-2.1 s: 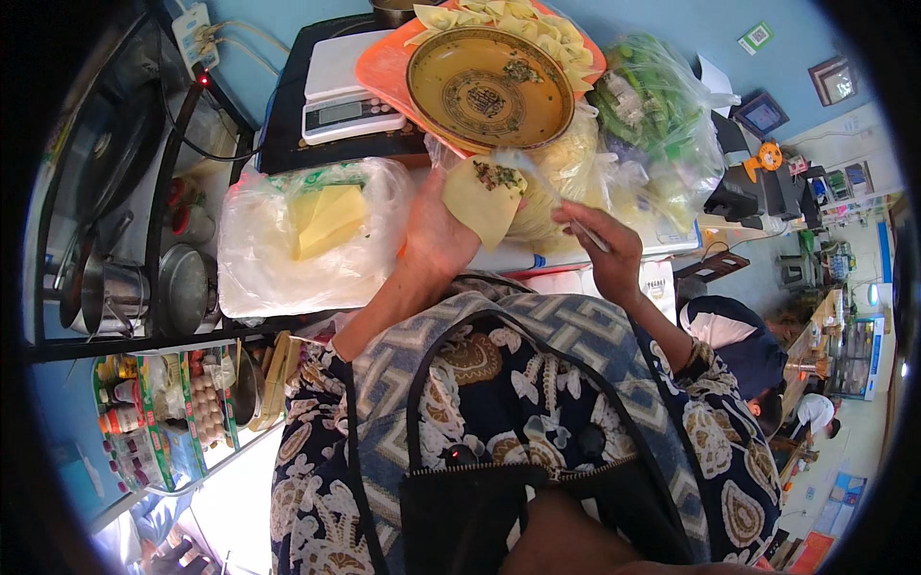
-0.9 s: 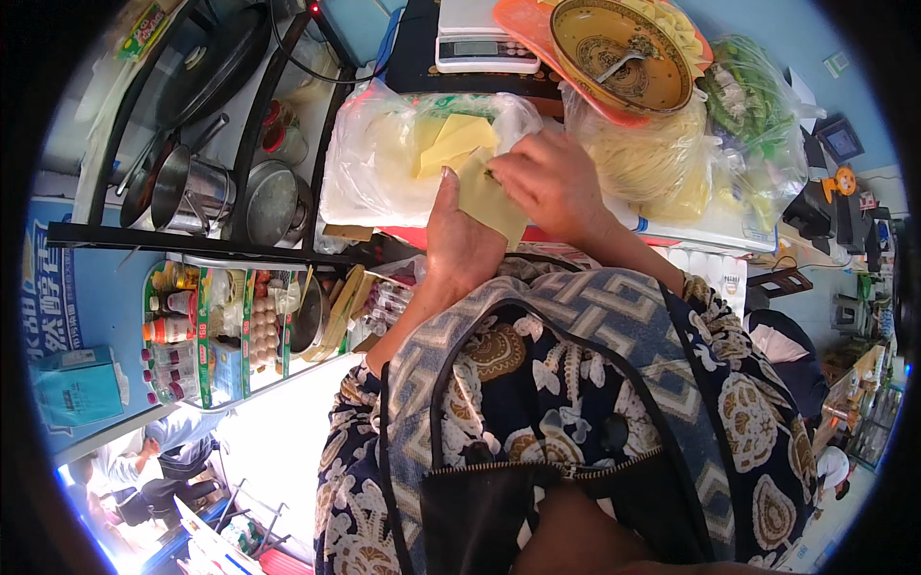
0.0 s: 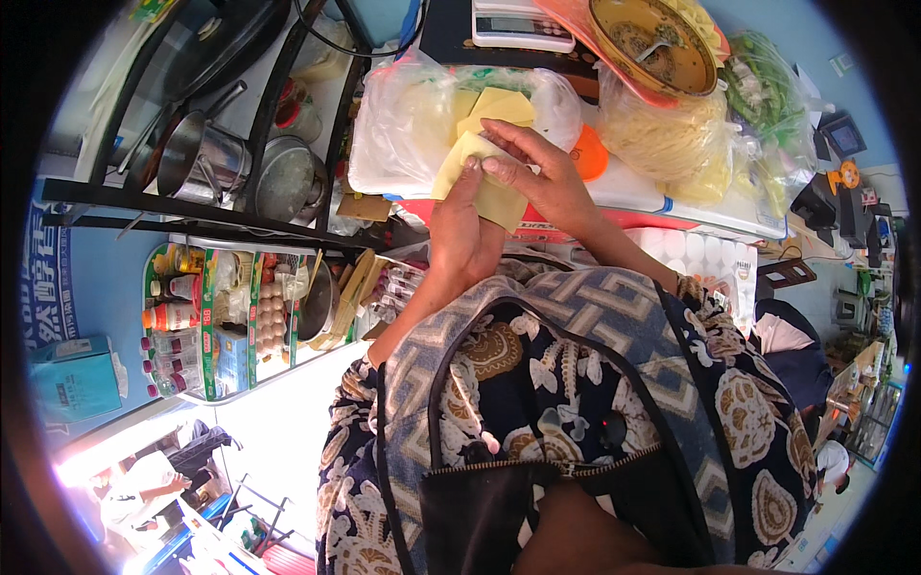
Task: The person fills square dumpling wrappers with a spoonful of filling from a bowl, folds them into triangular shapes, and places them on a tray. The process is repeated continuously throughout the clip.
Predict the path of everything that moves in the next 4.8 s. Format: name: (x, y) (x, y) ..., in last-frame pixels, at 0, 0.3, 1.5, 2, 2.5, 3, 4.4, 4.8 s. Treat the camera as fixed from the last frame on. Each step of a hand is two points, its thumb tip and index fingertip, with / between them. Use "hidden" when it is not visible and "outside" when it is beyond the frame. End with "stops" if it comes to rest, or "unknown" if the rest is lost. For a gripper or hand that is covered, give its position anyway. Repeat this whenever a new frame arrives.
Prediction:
yellow dumpling wrapper: (482, 181) (480, 179) (459, 163) (478, 181) (478, 170) (476, 172) (501, 115) (503, 114)
left hand: (468, 162)/(485, 145) (458, 161)/(480, 144) (463, 146)/(482, 134) (481, 162)/(480, 144) (482, 170)/(474, 132) (479, 168)/(473, 133) (478, 83)/(509, 74) (481, 89)/(502, 78)
right hand: (497, 163)/(489, 129) (488, 163)/(478, 131) (503, 187)/(491, 164) (599, 202)/(591, 160) (579, 200)/(554, 146) (563, 213)/(516, 169) (534, 145)/(523, 141) (555, 120)/(540, 118)

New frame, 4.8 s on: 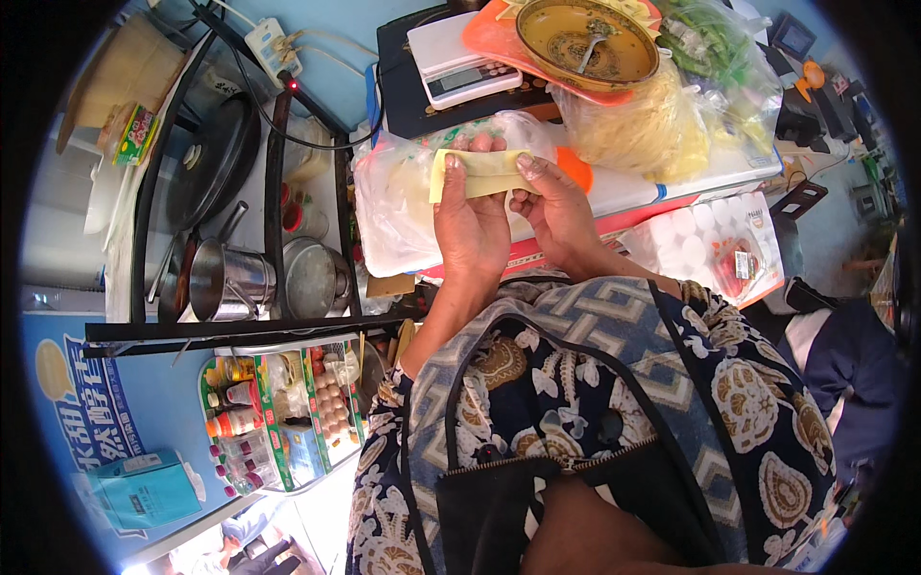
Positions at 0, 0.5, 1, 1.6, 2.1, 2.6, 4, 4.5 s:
yellow dumpling wrapper: (479, 172) (488, 166) (542, 164) (553, 161) outside outside hidden hidden
yellow dumpling wrapper: hidden hidden hidden hidden hidden hidden (429, 188) (425, 166)
left hand: (451, 160)/(467, 139) (496, 162)/(494, 156) (537, 166)/(539, 174) (543, 145)/(547, 153) outside outside (430, 252)/(427, 245) (400, 216)/(408, 199)
right hand: (526, 160)/(513, 162) (524, 172)/(521, 162) (556, 172)/(549, 149) (638, 130)/(614, 103) (689, 116)/(676, 102) (685, 112)/(672, 101) (451, 183)/(440, 173) (432, 158)/(432, 157)

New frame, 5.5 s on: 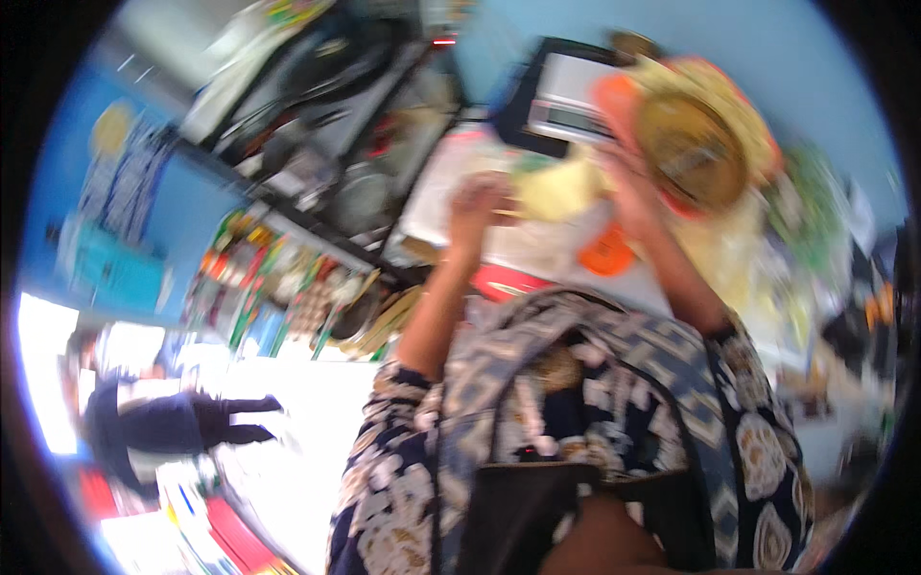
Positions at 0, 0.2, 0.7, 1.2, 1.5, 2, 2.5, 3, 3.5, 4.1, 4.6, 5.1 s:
metal spoon: (691, 158) (691, 158) (673, 195) (658, 223) (725, 195) (730, 220) (723, 227) (722, 249) (699, 272) (688, 249) stops
yellow dumpling wrapper: (555, 190) (575, 154) (510, 219) (620, 280) (632, 282) (630, 286) (634, 292) (634, 295) (631, 297) (620, 290) (614, 283) (591, 279)
left hand: (510, 182)/(519, 181) (514, 177)/(565, 189) (460, 226)/(500, 203) (591, 237)/(632, 250) (607, 238)/(643, 252) (603, 244)/(643, 257) (611, 251)/(648, 262) (612, 254)/(650, 263) (604, 251)/(649, 265) (594, 245)/(636, 258) (585, 233)/(630, 250) (555, 234)/(602, 245)
right hand: (610, 164)/(599, 154) (586, 184)/(581, 174) (671, 271)/(667, 250) (682, 224)/(674, 218) (737, 189)/(734, 185) (743, 229)/(742, 220) (732, 242)/(731, 232) (733, 262)/(734, 251) (703, 299)/(704, 286) (693, 270)/(694, 258) (688, 310)/(693, 293) (664, 316)/(657, 268)

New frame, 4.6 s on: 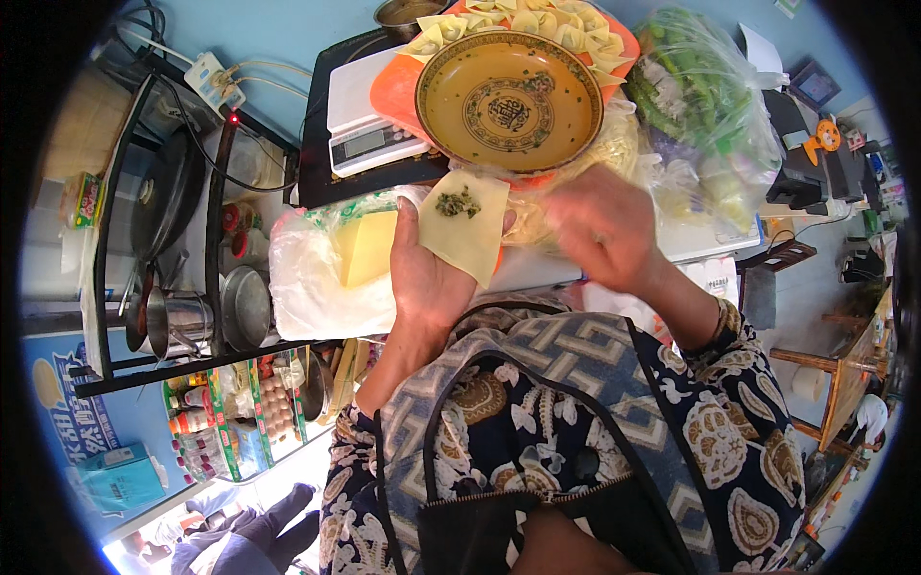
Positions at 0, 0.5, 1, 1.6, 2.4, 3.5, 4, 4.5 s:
yellow dumpling wrapper: (465, 223) (433, 240) (424, 268) (399, 294) (392, 307) (388, 293) (408, 298) (412, 288)
left hand: (397, 197)/(464, 173) (364, 227)/(424, 196) (358, 253)/(415, 221) (340, 275)/(394, 247) (329, 281)/(390, 256) (353, 272)/(393, 245) (375, 270)/(406, 243) (379, 270)/(399, 235)
right hand: (558, 218)/(551, 199) (534, 237)/(484, 197) (467, 297)/(427, 239) (466, 306)/(408, 296) (456, 283)/(411, 267) (412, 313)/(389, 300) (424, 289)/(412, 260) (424, 280)/(428, 244)

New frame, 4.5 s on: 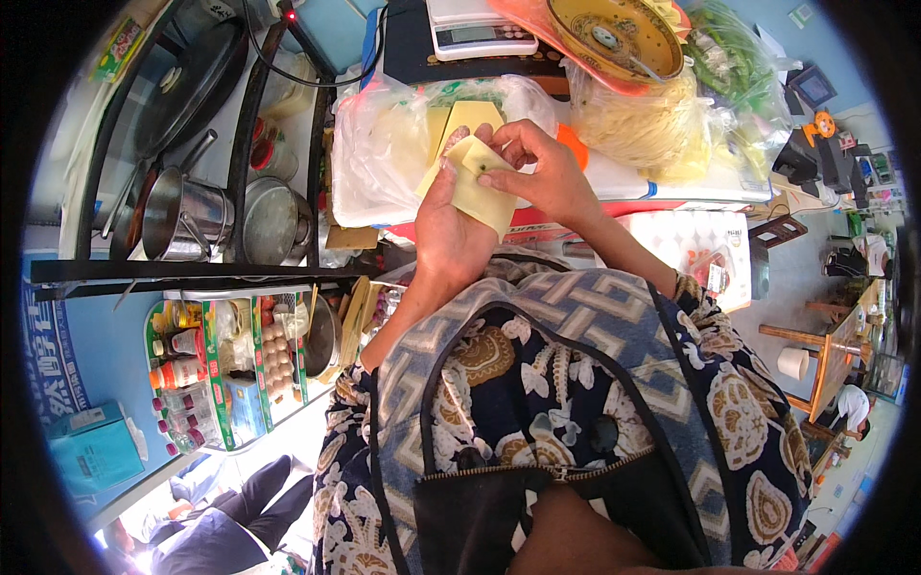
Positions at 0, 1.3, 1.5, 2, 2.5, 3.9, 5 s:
yellow dumpling wrapper: (473, 185) (479, 194) (461, 188) (455, 187) (461, 180) (501, 195) (472, 141)
left hand: (444, 158)/(468, 129) (450, 172)/(462, 157) (454, 168)/(463, 153) (449, 173)/(442, 153) (456, 168)/(450, 141) (509, 184)/(513, 153) (452, 120)/(464, 108)
right hand: (487, 179)/(494, 145) (504, 188)/(486, 169) (510, 199)/(487, 177) (592, 182)/(578, 159) (606, 184)/(579, 154) (557, 174)/(492, 157) (524, 130)/(513, 121)

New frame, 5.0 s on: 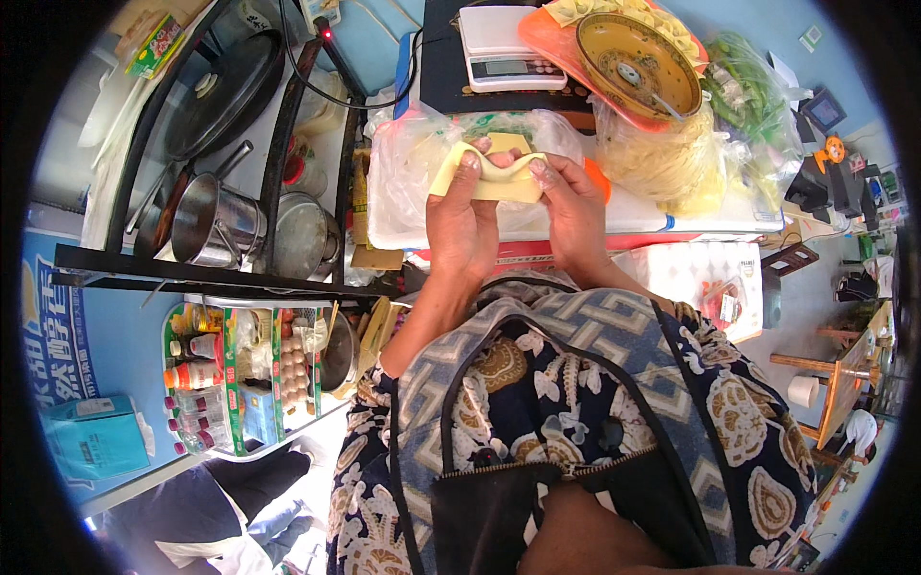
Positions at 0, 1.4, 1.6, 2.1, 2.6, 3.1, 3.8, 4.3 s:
yellow dumpling wrapper: (489, 177) (529, 140) (532, 54) (635, 10) (651, 37) hidden hidden hidden
left hand: (471, 157)/(483, 145) (524, 116)/(526, 125) (527, 33)/(529, 42) (647, 4)/(634, 9) (651, 26)/(648, 26) outside (402, 199)/(399, 193) (399, 204)/(396, 195)
right hand: (538, 167)/(529, 158) (638, 146)/(630, 127) (685, 155)/(680, 140) (739, 153)/(731, 147) (742, 154)/(734, 150) (664, 170)/(650, 161) (449, 130)/(454, 125) (444, 135)/(451, 136)

